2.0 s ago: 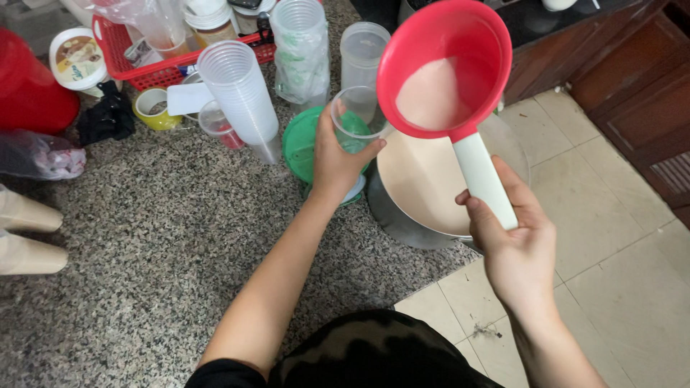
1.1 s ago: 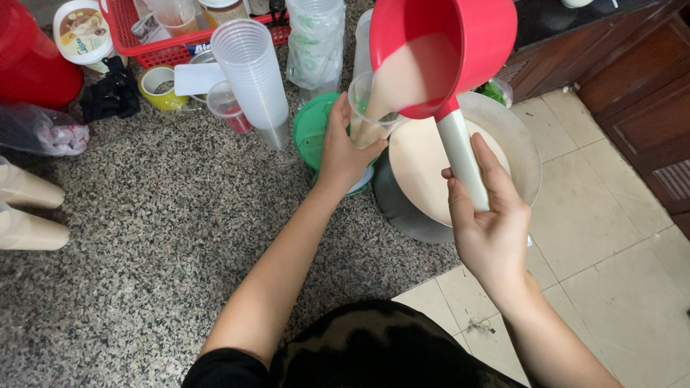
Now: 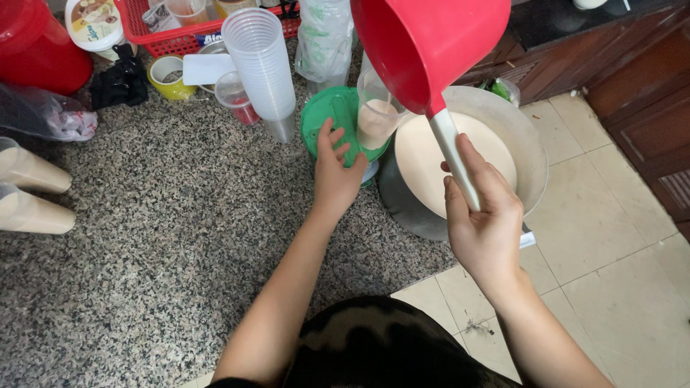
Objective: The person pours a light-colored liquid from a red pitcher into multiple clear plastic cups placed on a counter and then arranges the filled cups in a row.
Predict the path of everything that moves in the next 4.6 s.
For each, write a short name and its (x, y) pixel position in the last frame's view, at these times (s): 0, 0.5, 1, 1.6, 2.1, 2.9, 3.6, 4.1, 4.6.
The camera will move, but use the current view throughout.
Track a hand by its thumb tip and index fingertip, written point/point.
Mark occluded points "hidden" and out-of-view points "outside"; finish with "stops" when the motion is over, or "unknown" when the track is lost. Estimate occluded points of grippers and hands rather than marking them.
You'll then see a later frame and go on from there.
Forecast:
red scoop pitcher with white handle: (431, 59) (486, 114) (444, 156) (509, 69) (461, 59) (461, 57) (456, 58) stops
left hand: (363, 156)/(328, 119) (337, 166)/(306, 137) (333, 168)/(307, 144) (348, 159)/(328, 130) (350, 160)/(330, 131) (348, 163)/(328, 137) (349, 163)/(330, 137) stops
right hand: (450, 180)/(465, 132) (509, 193)/(516, 164) (483, 211)/(483, 191) (548, 172)/(556, 130) (495, 156)/(518, 113) (485, 152)/(512, 109) (477, 154)/(501, 109) stops

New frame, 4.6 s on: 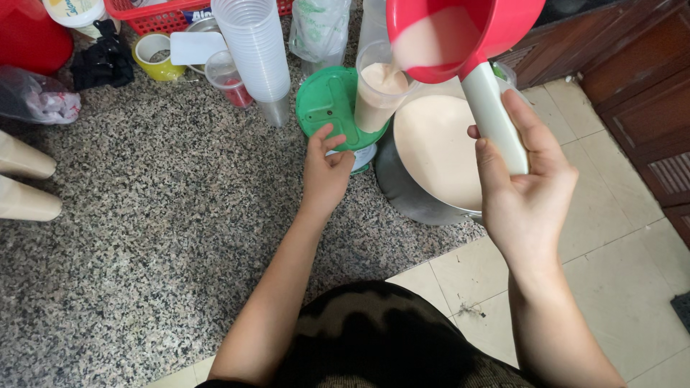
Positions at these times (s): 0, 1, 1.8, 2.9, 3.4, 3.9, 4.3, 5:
red scoop pitcher with white handle: (464, 38) (471, 33) (467, 144) hidden (396, 131) (424, 138) (452, 134) (488, 125)
clear plastic cup: (381, 87) (381, 87) (373, 79) (12, 231) (6, 240) stops
clear plastic cup: hidden hidden hidden hidden hidden hidden (251, 8) outside
left hand: (350, 153)/(329, 126) (355, 149)/(333, 122) (404, 98)/(321, 35) (49, 212)/outside (90, 211)/(17, 260) (240, 66)/(236, 56) (259, 27)/(255, 25) (320, 32)/(322, 22)
right hand: (483, 142)/(509, 92) (499, 137)/(526, 93) (446, 188)/(463, 169) (393, 140)/(393, 132) (382, 133)/(382, 131) (400, 193)/(416, 172) (459, 197)/(469, 177) (494, 185)/(502, 158)

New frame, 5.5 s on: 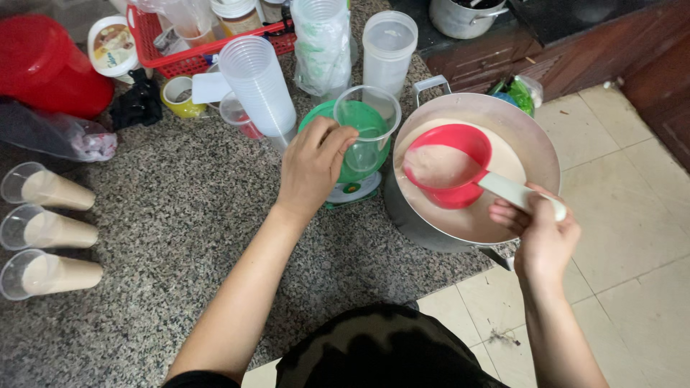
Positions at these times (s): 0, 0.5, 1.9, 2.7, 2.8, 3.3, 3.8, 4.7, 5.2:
red scoop pitcher with white handle: (453, 167) (510, 106) (441, 70) (435, 70) (433, 70) (426, 71) (424, 73) (423, 74) (484, 73)
left hand: (354, 141)/(350, 132) (377, 147)/(355, 125) (379, 151)/(325, 101) (346, 161)/(315, 114) (345, 160)/(314, 115) (348, 160)/(313, 115) (346, 161)/(312, 115) (348, 161)/(314, 116) (378, 155)/(318, 101)
right hand: (537, 195)/(526, 183) (631, 211)/(627, 179) (523, 176)/(535, 145) (504, 173)/(520, 142) (501, 171)/(518, 142) (485, 172)/(500, 144) (483, 171)/(497, 145) (482, 177)/(496, 150) (595, 181)/(603, 154)

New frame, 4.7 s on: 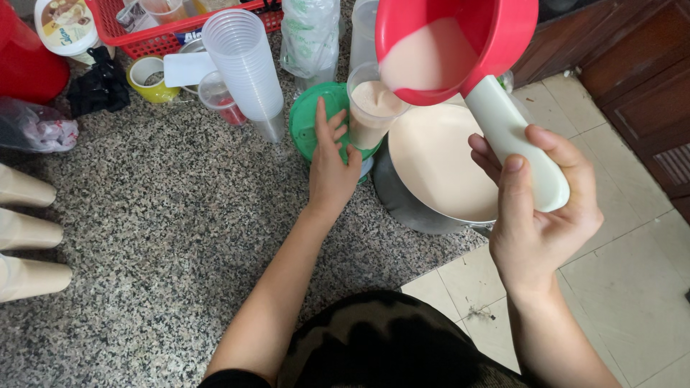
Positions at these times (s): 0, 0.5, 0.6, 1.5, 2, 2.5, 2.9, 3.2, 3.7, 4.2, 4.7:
red scoop pitcher with white handle: (458, 52) (504, 53) (498, 72) (431, 150) (430, 150) (429, 149) (428, 149) (430, 152) (458, 157) (492, 161) (466, 163)
clear plastic cup: (374, 106) (376, 104) (378, 102) (242, 213) (79, 315) (33, 319) (32, 333) stops
clear plastic cup: hidden hidden hidden hidden hidden hidden hidden hidden (256, 41) outside (364, 91)
left hand: (350, 146)/(316, 99) (383, 139)/(323, 83) (397, 130)/(326, 72) (276, 216)/(166, 211) (115, 298)/(3, 356) (68, 300)/outside (129, 258)/(20, 308) (257, 156)/(245, 145) (265, 59)/(260, 54) (240, 13)/(233, 4) (349, 109)/(346, 101)
right hand: (518, 157)/(532, 130) (615, 159)/(617, 133) (576, 163)/(587, 142) (373, 167)/(384, 166) (400, 139)/(397, 137) (390, 140)/(385, 130) (406, 143)/(410, 147) (383, 181)/(396, 179) (483, 182)/(494, 177) (475, 193)/(489, 169) (524, 178)/(528, 171)

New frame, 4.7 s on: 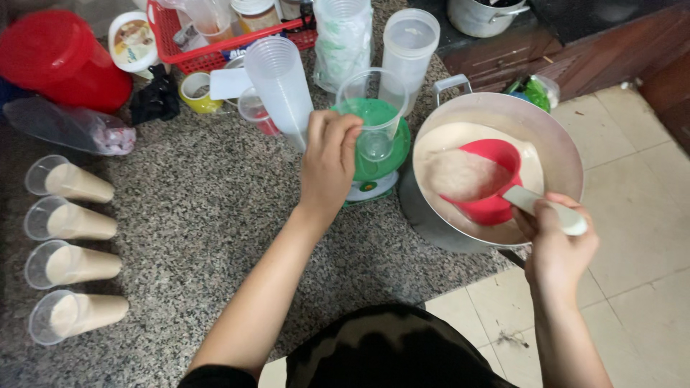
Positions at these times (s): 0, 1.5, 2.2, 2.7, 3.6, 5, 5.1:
red scoop pitcher with white handle: (482, 183) (462, 77) (461, 70) (455, 72) (447, 77) stops
clear plastic cup: (373, 112) (386, 123) stops
left hand: (357, 130)/(355, 121) (389, 152)/(339, 106) (365, 161)/(332, 117) (357, 170)/(328, 122) stops
right hand: (543, 202)/(549, 195) (554, 163)/(589, 154) (539, 156)/(578, 149) (528, 158)/(564, 152) (511, 163)/(544, 157) (505, 159)/(535, 159) (506, 158)/(536, 157)

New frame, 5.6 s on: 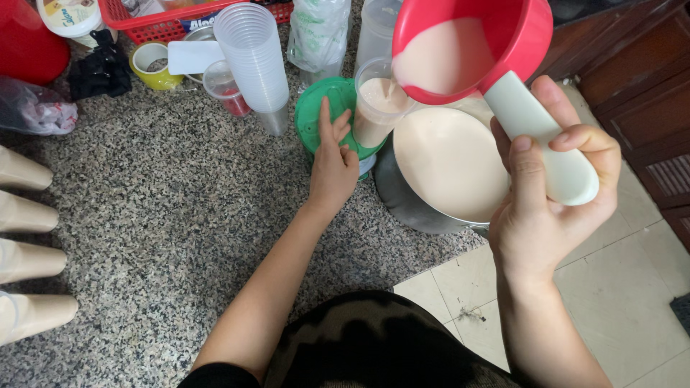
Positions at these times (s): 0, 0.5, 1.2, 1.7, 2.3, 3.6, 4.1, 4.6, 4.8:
red scoop pitcher with white handle: (474, 52) (497, 53) (463, 154) (437, 153) hidden (454, 163) (482, 157) (464, 146) (484, 135)
clear plastic cup: (381, 102) (381, 102) (371, 97) (187, 249) (12, 360) (26, 375) stops
clear plastic cup: hidden hidden hidden hidden hidden (255, 37) (254, 30) (335, 20) (366, 80)
left hand: (344, 151)/(319, 99) (369, 143)/(322, 90) (403, 114)/(306, 50) (222, 242)/(115, 259) (59, 321)/outside (270, 69)/(228, 43) (266, 44)/(257, 37) (337, 51)/(325, 47) (364, 95)/(353, 88)
right hand: (526, 136)/(560, 131) (590, 135)/(621, 140) (466, 180)/(486, 193) (395, 164)/(414, 171) (380, 143)/(382, 145) (485, 177)/(501, 179) (480, 188)/(486, 167) (535, 169)/(546, 165) (573, 174)/(589, 169)

